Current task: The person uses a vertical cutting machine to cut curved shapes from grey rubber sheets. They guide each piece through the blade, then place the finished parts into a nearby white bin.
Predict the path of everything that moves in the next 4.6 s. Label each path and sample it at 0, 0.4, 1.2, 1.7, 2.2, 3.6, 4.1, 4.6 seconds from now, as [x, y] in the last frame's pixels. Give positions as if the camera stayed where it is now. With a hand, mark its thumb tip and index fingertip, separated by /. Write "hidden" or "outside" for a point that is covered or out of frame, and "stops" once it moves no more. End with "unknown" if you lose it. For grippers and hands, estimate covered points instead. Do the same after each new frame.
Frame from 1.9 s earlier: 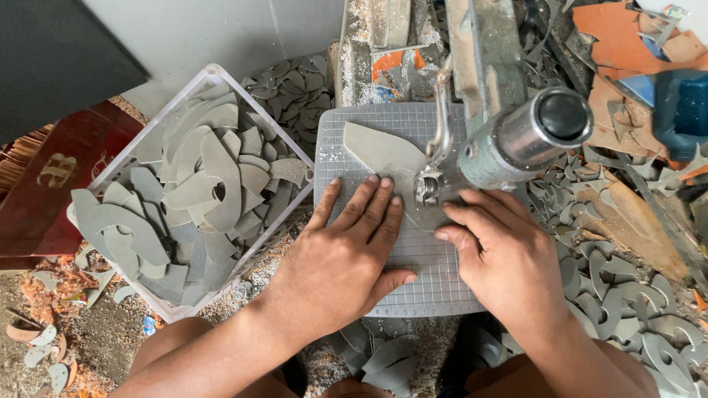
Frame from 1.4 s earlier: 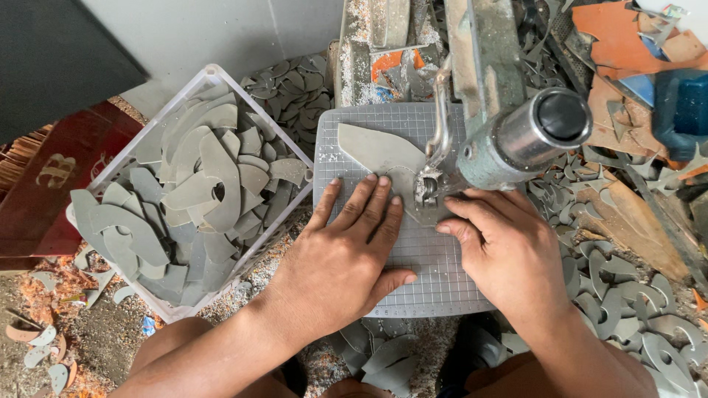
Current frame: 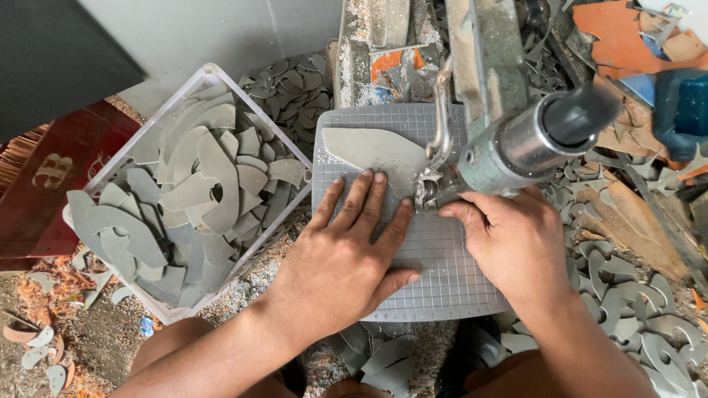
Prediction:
curved grey rubber piece: [394, 158] [393, 157] [393, 150] [431, 109] [625, 194] hidden hidden hidden
curved grey rubber piece: hidden hidden hidden hidden hidden [594, 266] [440, 258] [439, 234]
left hand: [417, 280]/[400, 206] [417, 275]/[399, 201] [400, 230]/[395, 176] [374, 221]/[369, 180] [357, 180]/[324, 118] [361, 189]/[340, 130] [388, 297]/[389, 255] [389, 277]/[389, 258]
right hand: [453, 209]/[449, 201] [451, 205]/[448, 196] [461, 203]/[446, 198] [474, 185]/[483, 167] [638, 225]/[635, 194] [602, 286]/[588, 259] [506, 293]/[484, 272] [472, 253]/[475, 227]

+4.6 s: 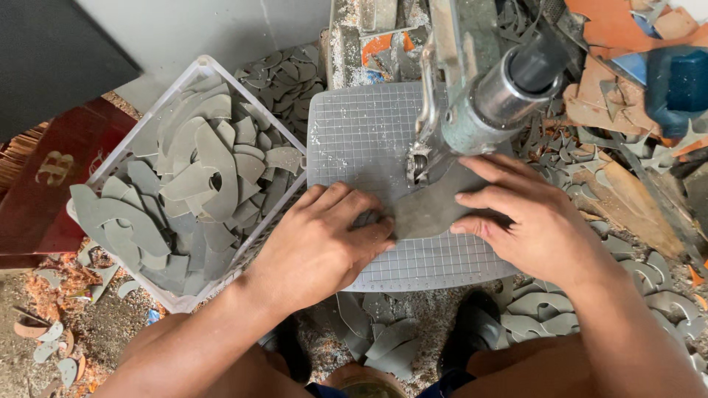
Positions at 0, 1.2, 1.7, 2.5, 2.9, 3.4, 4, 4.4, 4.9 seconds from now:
curved grey rubber piece: [431, 210] [425, 199] [418, 196] [413, 189] [412, 187] [411, 186] [419, 191] [420, 185] [417, 181]
left hand: [384, 253]/[384, 234] [368, 224]/[373, 207] [362, 210]/[368, 194] [342, 182]/[365, 165] [349, 167]/[368, 152] [354, 158]/[367, 142] [405, 239]/[382, 184] [411, 228]/[383, 172] [412, 216]/[384, 158]
right hand: [464, 229]/[466, 203] [454, 216]/[462, 193] [445, 217]/[463, 193] [420, 216]/[456, 193] [410, 215]/[449, 188] [405, 213]/[445, 179] [466, 247]/[453, 215] [446, 251]/[443, 215] [428, 251]/[436, 215]

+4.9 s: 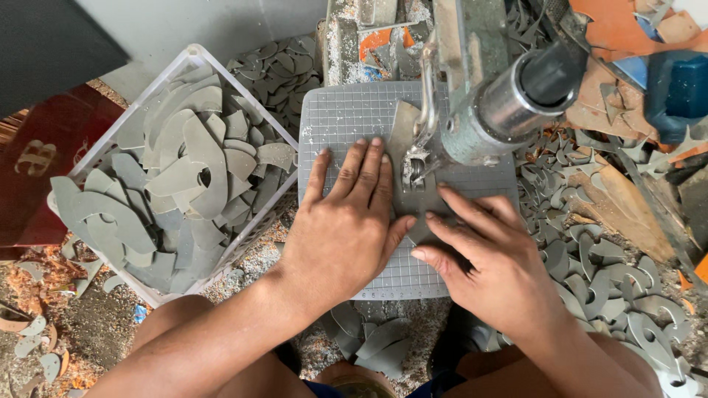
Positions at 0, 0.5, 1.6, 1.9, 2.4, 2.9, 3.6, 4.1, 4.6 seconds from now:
curved grey rubber piece: [415, 186] [416, 181] [415, 190] [415, 190] [413, 187] [411, 180] [410, 174] [410, 168] [407, 163]
left hand: [408, 222]/[381, 161] [398, 206]/[383, 151] [427, 244]/[381, 206] [424, 239]/[382, 204] [418, 235]/[381, 192] [410, 228]/[380, 184] [402, 220]/[379, 169] [399, 215]/[383, 163] [397, 207]/[383, 154]
right hand: [424, 258]/[434, 221] [407, 254]/[422, 218] [437, 234]/[444, 173] [437, 234]/[448, 176] [433, 232]/[444, 176] [427, 228]/[438, 177] [435, 212]/[438, 177] stops

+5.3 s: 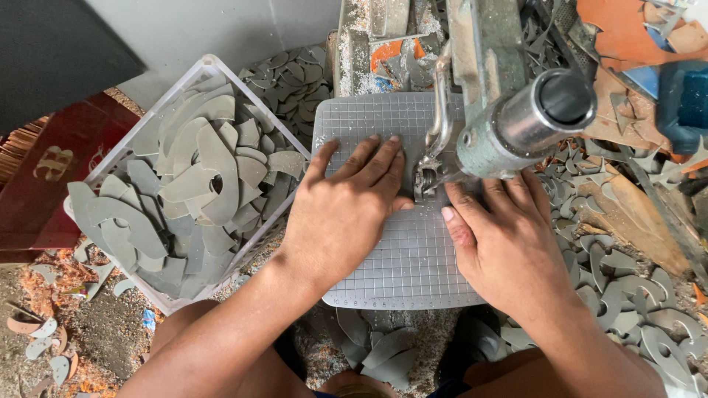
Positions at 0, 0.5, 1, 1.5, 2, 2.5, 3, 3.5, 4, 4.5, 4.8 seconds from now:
curved grey rubber piece: [418, 166] [418, 163] [418, 159] [549, 180] [660, 198] hidden hidden hidden hidden hidden hidden
curved grey rubber piece: hidden hidden hidden hidden hidden hidden hidden [676, 204] [413, 242] [408, 216] [411, 212]
left hand: [405, 207]/[395, 155] [404, 202]/[396, 151] [404, 196]/[396, 146] [376, 134]/[390, 84] [360, 194]/[363, 158] [358, 191]/[371, 158] [362, 192]/[369, 169] [366, 192]/[371, 160] [367, 264]/[375, 234] [345, 225]/[371, 203] [348, 221]/[373, 200]
right hand: [447, 216]/[450, 183] [448, 215]/[451, 180] [449, 214]/[453, 179] [490, 165]/[492, 138] [648, 190]/[662, 162] [474, 303]/[473, 292] [374, 293]/[376, 284] [639, 245]/[640, 222] [446, 300]/[437, 262] [462, 260]/[449, 240] [461, 253]/[449, 236]

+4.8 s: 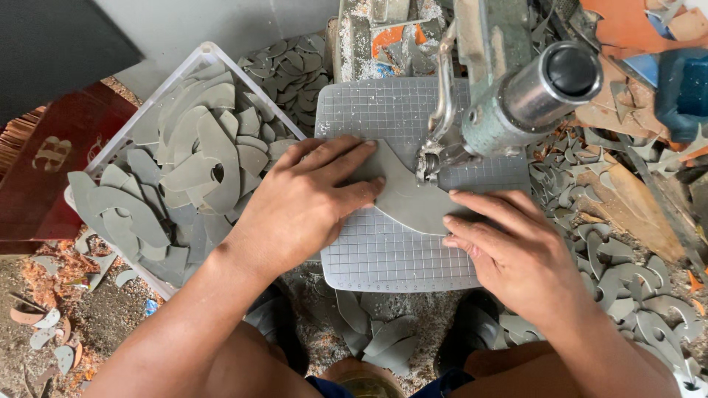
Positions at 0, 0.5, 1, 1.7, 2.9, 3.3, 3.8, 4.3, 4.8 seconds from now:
curved grey rubber piece: [412, 200] [412, 198] [418, 199] [425, 196] [435, 187] [437, 187] [421, 192] [424, 191] [425, 188]
left hand: [349, 209]/[374, 187] [358, 207]/[373, 187] [370, 213]/[377, 188] [385, 225]/[384, 188] [410, 237]/[405, 204] [416, 235]/[406, 198] [380, 247]/[384, 210] [399, 254]/[395, 210] [411, 253]/[406, 204]
right hand: [462, 241]/[450, 223] [465, 236]/[451, 218] [478, 221]/[466, 206] [477, 199]/[485, 183] [483, 151]/[483, 142] [476, 151]/[487, 137] [439, 233]/[457, 198] [442, 214]/[459, 184] [448, 205]/[460, 176]

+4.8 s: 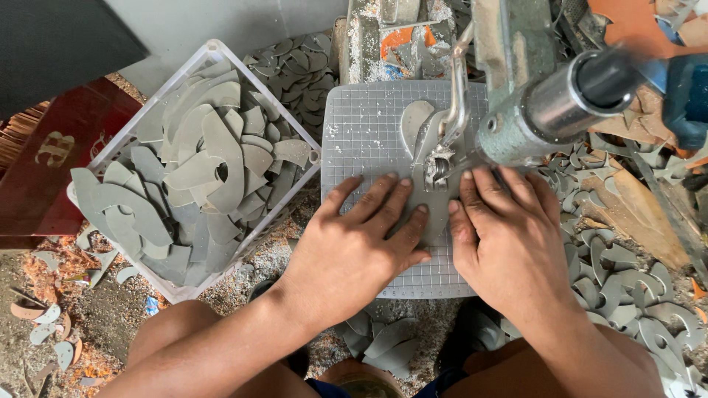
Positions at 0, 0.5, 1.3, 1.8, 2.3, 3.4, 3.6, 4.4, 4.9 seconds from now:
curved grey rubber piece: [434, 192] [432, 186] [427, 189] [427, 182] [426, 175] [425, 167] [423, 167] [417, 158] [415, 155]
small grey rubber offcut: [414, 124] [414, 124] [402, 58] hidden hidden hidden hidden hidden hidden
left hand: [418, 259]/[414, 209] [432, 261]/[419, 209] [395, 131]/[397, 104] [390, 216]/[398, 191] [400, 220]/[400, 189] [406, 227]/[403, 184] [406, 228]/[403, 184] [410, 232]/[408, 187] [410, 233]/[409, 187]
right hand: [456, 210]/[468, 181] [459, 201]/[466, 175] [453, 198]/[471, 173] [411, 250]/[442, 214] [424, 247]/[445, 209] [439, 234]/[451, 201] [441, 232]/[451, 201] [450, 225]/[457, 203] [452, 220]/[458, 201]

